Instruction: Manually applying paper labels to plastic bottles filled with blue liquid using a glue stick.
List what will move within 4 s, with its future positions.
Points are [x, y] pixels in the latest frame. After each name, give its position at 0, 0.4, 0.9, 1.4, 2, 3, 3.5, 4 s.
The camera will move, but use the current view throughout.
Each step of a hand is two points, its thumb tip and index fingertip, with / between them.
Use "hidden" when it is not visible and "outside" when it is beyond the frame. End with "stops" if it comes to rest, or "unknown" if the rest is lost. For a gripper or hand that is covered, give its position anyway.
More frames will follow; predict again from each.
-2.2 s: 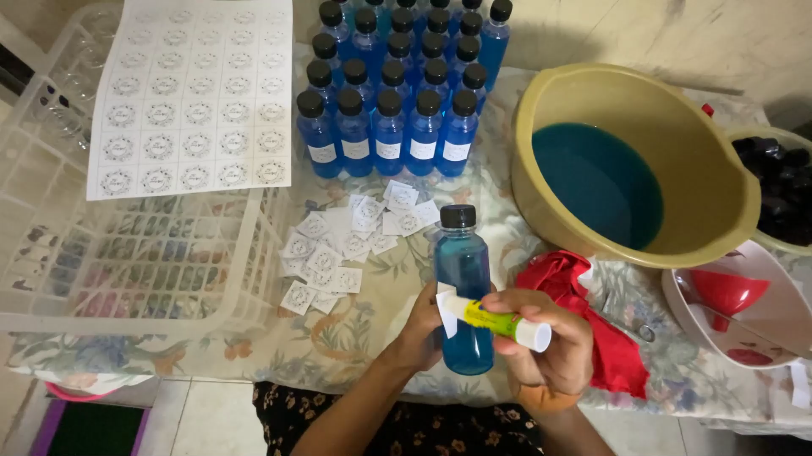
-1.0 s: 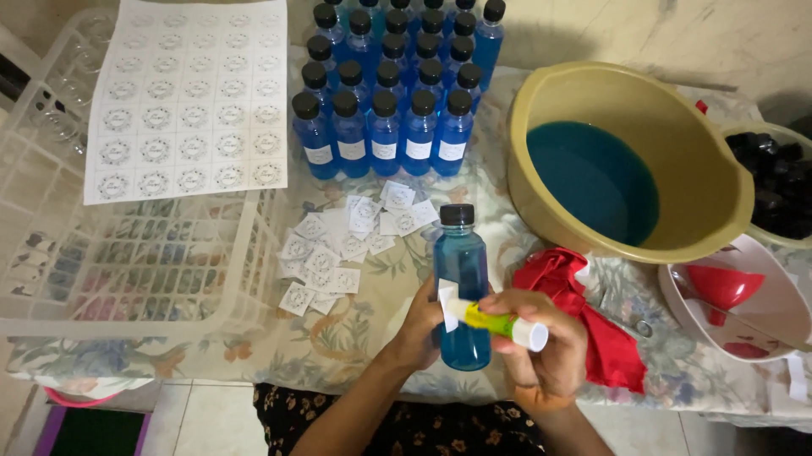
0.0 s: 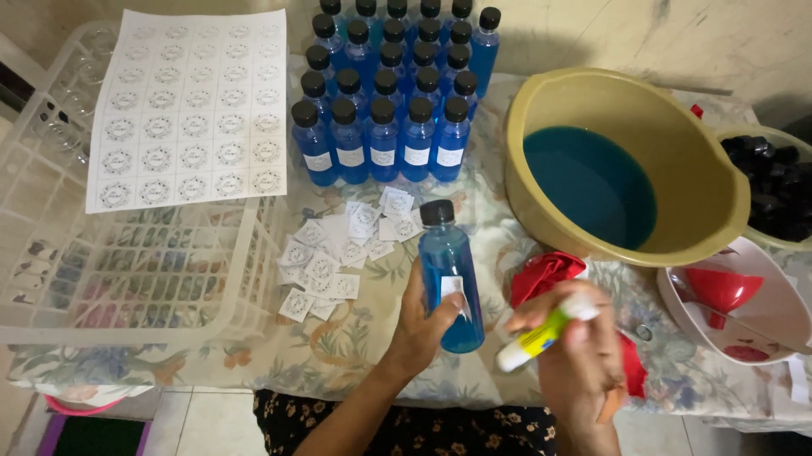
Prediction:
black-capped bottle of blue liquid: [450, 279] [446, 278] [448, 282] [454, 284] [466, 292] [463, 289] [434, 265] [422, 241]
small white paper label: [453, 295] [455, 291] [458, 301] [463, 300] [474, 312] [467, 303] [443, 280] [431, 263]
yellow and white glue stick: [543, 336] [508, 333] [518, 314] [537, 308] [537, 297] [547, 317] [479, 246] [481, 236]
left hand: [458, 293]/[452, 252] [454, 294]/[442, 248] [463, 306]/[451, 259] [464, 305]/[453, 256] [474, 314]/[464, 262] [466, 304]/[464, 262] [444, 287]/[432, 240] [431, 264]/[418, 217]
right hand: [574, 327]/[554, 293] [533, 324]/[514, 292] [538, 293]/[516, 271] [560, 286]/[532, 267] [554, 275]/[528, 255] [566, 293]/[533, 271] [461, 246]/[467, 231] [434, 255]/[440, 215]

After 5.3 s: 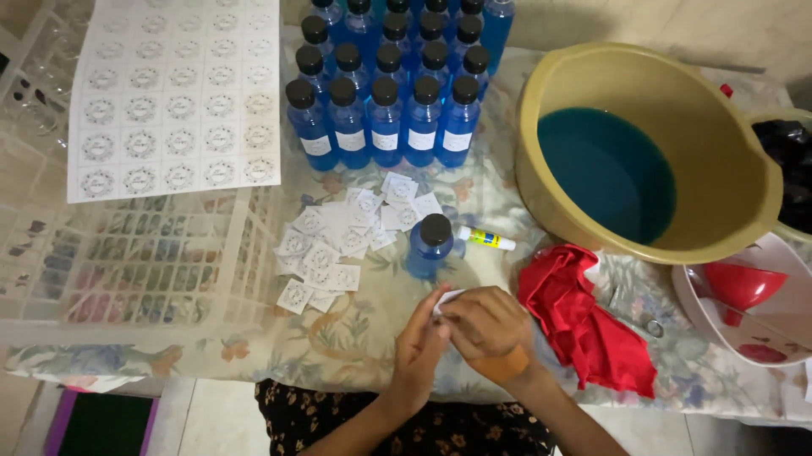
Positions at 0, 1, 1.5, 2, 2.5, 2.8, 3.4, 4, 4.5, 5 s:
small white paper label: [447, 301] [471, 285] [472, 287] [472, 282] [466, 268] [477, 255] [484, 262] stops
yellow and white glue stick: [486, 238] [540, 334] [535, 326] [522, 315] [510, 309] [524, 297] [522, 292] [520, 282] [513, 290] [515, 292]
left hand: [446, 326]/[445, 288] [463, 295]/[478, 274] [468, 298]/[482, 271] [464, 296]/[481, 272] [456, 278]/[475, 254] [467, 265]/[483, 242] [474, 277]/[500, 244] [473, 279]/[500, 245] [465, 269]/[493, 239] [466, 268]/[482, 243]
right hand: [447, 317]/[446, 309] [525, 345]/[559, 324] [511, 327]/[543, 317] [504, 320]/[539, 310] [495, 314]/[518, 304] [508, 299]/[530, 291] [504, 294]/[530, 282] [505, 285]/[532, 274] [500, 294]/[522, 281] [501, 295]/[522, 284]

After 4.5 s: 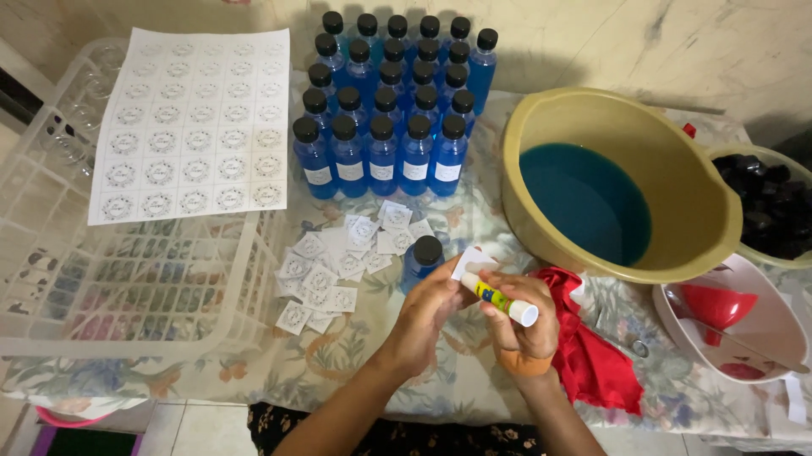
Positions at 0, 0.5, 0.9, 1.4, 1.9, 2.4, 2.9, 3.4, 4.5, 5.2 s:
black-capped bottle of blue liquid: [422, 265] [422, 265] [422, 265] [422, 265] [422, 265] [422, 265] [432, 275] [436, 286] [436, 273] [439, 274]
small white paper label: [472, 265] [473, 272] [470, 284] [444, 321] [452, 355] [486, 324] [476, 299] [459, 304] [450, 294] [449, 293]
yellow and white glue stick: [497, 298] [499, 300] [511, 297] [487, 270] stops
left hand: [454, 281]/[480, 255] [455, 282]/[470, 260] [455, 288]/[471, 267] [436, 309]/[458, 309] [450, 332]/[454, 346] [397, 293]/[393, 260] [438, 288]/[432, 249] [425, 285]/[445, 262] [437, 289]/[434, 243] [437, 287]/[428, 243]
right hand: [487, 305]/[506, 292] [488, 306]/[507, 295] [497, 302]/[516, 290] [483, 281]/[494, 257] [470, 330]/[450, 326] [495, 329]/[487, 319] [489, 306]/[485, 297] [470, 307]/[470, 299] [462, 303]/[466, 294] [459, 299]/[466, 295]

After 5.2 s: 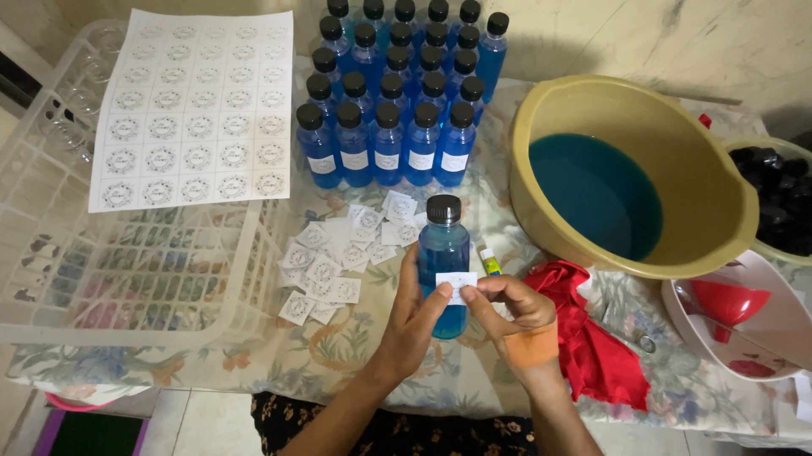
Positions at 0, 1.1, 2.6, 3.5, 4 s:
black-capped bottle of blue liquid: [445, 269] [466, 280] [463, 273] [469, 281] [468, 283]
small white paper label: [455, 288] [469, 303] [471, 292] [473, 299] [472, 302]
left hand: [444, 282]/[435, 237] [465, 299]/[462, 244] [454, 292]/[461, 241] [454, 295]/[466, 250] [459, 285]/[467, 253]
right hand: [465, 293]/[473, 290] [496, 289]/[477, 270] [458, 305]/[475, 259] [494, 288]/[476, 273] [493, 279]/[473, 273]

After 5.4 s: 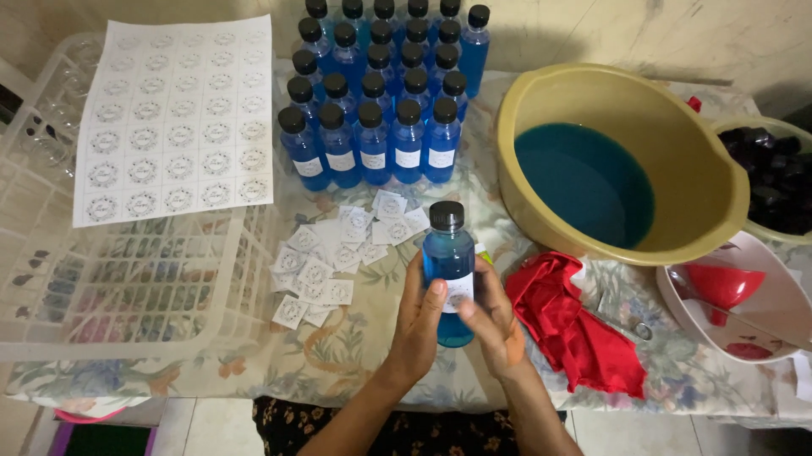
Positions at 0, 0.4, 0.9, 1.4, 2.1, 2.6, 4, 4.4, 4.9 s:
black-capped bottle of blue liquid: [449, 275] [456, 282] [447, 273] [451, 272] [450, 278] [451, 278] [337, 13] [336, 44] hidden
small white paper label: [457, 294] [461, 302] [451, 292] [460, 292] [454, 299] [452, 303] [340, 40] [341, 57] hidden
left hand: [438, 279]/[447, 245] [444, 286]/[456, 252] [430, 276]/[446, 243] [440, 279]/[443, 242] [436, 283]/[448, 249] [447, 290]/[449, 249] [424, 229]/[439, 211] stops
right hand: [462, 303]/[459, 262] [481, 285]/[462, 269] [472, 295]/[460, 255] [440, 305]/[458, 255] [478, 286]/[460, 258] [465, 269]/[476, 228] outside [330, 25]/[342, 1] [340, 49]/[341, 31]

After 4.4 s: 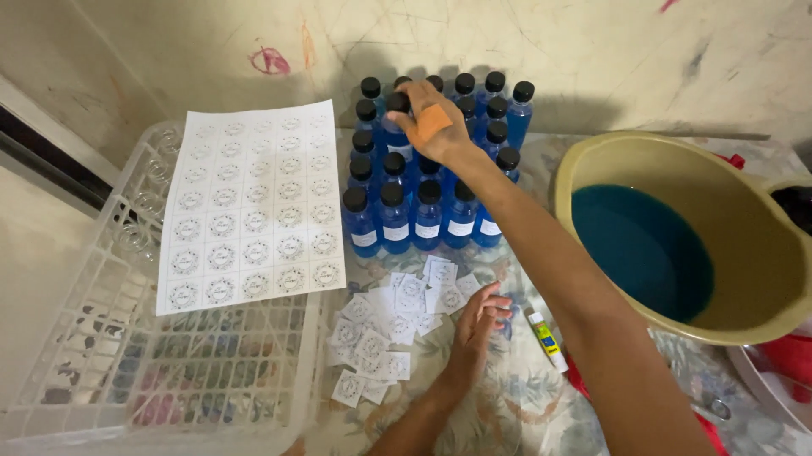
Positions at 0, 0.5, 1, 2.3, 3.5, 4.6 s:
black-capped bottle of blue liquid: [397, 130] hidden hidden [422, 135] stops
black-capped bottle of blue liquid: [365, 152] [365, 152] [364, 147] [498, 322] [498, 339] [485, 316]
red cloth: [579, 381] [579, 381] [579, 381] [579, 381] [493, 294] [468, 344]
left hand: [490, 307]/[500, 285] [491, 305]/[502, 285] [491, 302]/[503, 285] [474, 325]/[515, 316] [474, 307]/[511, 294] [467, 299]/[493, 295]
right hand: [390, 112]/[400, 89] [395, 130]/[394, 112] [357, 148]/[358, 132] [617, 387]/[610, 347] [518, 283]/[518, 252] [485, 365]/[477, 340]

